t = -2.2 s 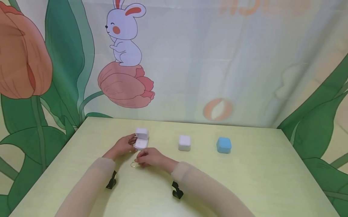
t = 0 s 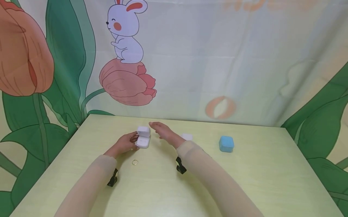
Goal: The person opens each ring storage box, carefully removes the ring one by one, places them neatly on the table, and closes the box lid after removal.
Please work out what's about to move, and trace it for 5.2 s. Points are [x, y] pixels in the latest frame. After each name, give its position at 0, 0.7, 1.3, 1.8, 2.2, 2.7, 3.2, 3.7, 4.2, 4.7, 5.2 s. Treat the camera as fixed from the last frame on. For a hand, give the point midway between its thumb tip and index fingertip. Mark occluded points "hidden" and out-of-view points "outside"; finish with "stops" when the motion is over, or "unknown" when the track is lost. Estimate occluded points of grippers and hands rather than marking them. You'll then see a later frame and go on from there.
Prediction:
right hand: [149, 122] [148, 124] [147, 126] [147, 127] [146, 126] [147, 127] [147, 129] [147, 130] [146, 131] stops

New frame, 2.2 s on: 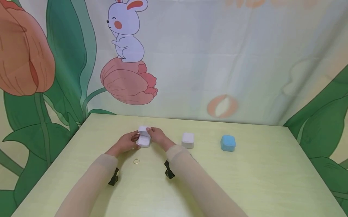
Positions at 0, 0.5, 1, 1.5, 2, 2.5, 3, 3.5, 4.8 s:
right hand: [147, 125] [149, 126] [148, 128] [148, 129] [148, 130] [147, 132] stops

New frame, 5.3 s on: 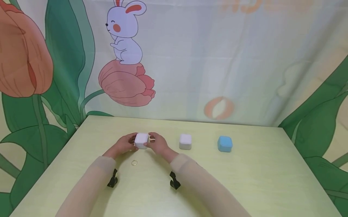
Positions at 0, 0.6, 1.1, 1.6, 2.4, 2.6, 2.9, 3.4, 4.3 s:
left hand: [139, 137] [139, 137] [134, 135] [129, 134] [134, 136] [138, 137] [145, 138] [156, 138] [171, 139]
right hand: [146, 135] [149, 141] [160, 142] [171, 143] [186, 141] [188, 141] [191, 141] stops

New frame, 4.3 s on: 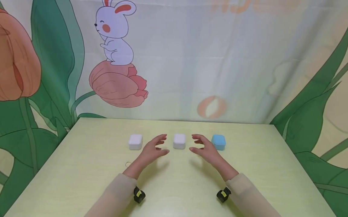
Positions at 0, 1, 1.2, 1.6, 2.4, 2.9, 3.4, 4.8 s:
left hand: [165, 139] [169, 136] [169, 137] [170, 137] stops
right hand: [186, 138] [183, 135] [182, 135] [181, 135] [179, 135] stops

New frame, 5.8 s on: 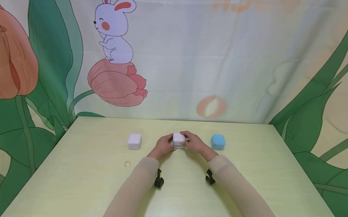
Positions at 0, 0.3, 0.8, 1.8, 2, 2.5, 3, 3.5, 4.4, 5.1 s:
right hand: [177, 134] [176, 134] [177, 133] [177, 131] [177, 131] [177, 130] stops

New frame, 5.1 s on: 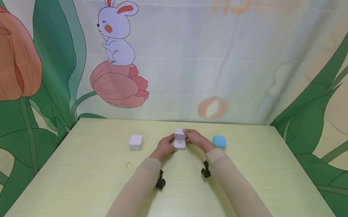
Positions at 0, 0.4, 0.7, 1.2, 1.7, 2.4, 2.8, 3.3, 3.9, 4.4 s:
right hand: [178, 128] [177, 129] [177, 129] [177, 129] [181, 126] [184, 128] [183, 131] [181, 134] [178, 137] [178, 138]

